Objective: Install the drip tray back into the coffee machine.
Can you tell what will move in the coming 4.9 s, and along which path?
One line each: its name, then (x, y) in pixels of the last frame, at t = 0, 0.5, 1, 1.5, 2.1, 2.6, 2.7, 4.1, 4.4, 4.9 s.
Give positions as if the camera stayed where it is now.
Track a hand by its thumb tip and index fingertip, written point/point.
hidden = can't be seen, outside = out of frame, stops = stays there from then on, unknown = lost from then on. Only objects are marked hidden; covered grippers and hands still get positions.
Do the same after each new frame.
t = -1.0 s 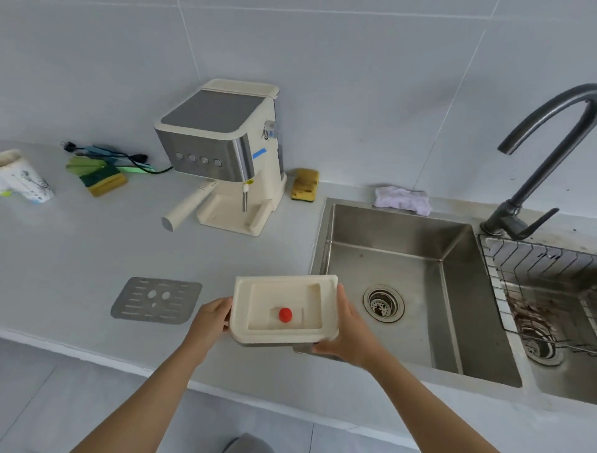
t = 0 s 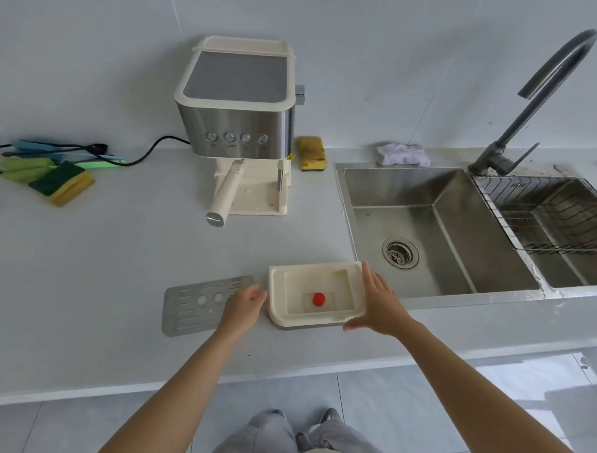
slotted metal drip grate: (205, 305) (213, 303) (216, 303) (209, 310) (208, 307) (290, 295) (304, 296) (314, 292) stops
left hand: (262, 291)/(264, 295) (176, 302)/(180, 304) (159, 309)/(156, 313) (153, 319)/(145, 309) (163, 305)/(151, 302) (254, 289)/(240, 284) (272, 289)/(258, 285) (284, 281)/(268, 277) (293, 315)/(269, 280) (298, 329)/(269, 275)
right hand: (337, 329)/(363, 257) (223, 294)/(253, 267) (224, 287)/(242, 283) (223, 301)/(242, 290) (220, 303)/(249, 282) (308, 294)/(329, 277) (323, 295)/(344, 277) (335, 285)/(355, 271) (341, 319)/(353, 269) (343, 323)/(361, 268)

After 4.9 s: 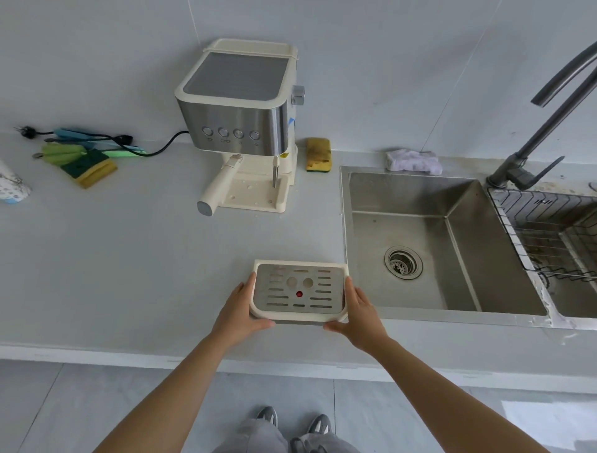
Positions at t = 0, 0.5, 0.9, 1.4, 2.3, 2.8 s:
cream plastic drip tray with red float: (299, 292) (282, 275) (250, 234) (249, 203) (253, 194) (252, 192)
slotted metal drip grate: (299, 289) (281, 271) (251, 230) (252, 202) (256, 194) (256, 192)
left hand: (275, 323)/(255, 268) (257, 308)/(236, 255) (227, 261)/(210, 216) (226, 222)/(214, 185) (230, 210)/(220, 178) (228, 209)/(218, 180)
right hand: (321, 323)/(347, 271) (305, 301)/(320, 252) (271, 258)/(286, 218) (265, 228)/(284, 196) (268, 215)/(282, 191) (265, 214)/(290, 184)

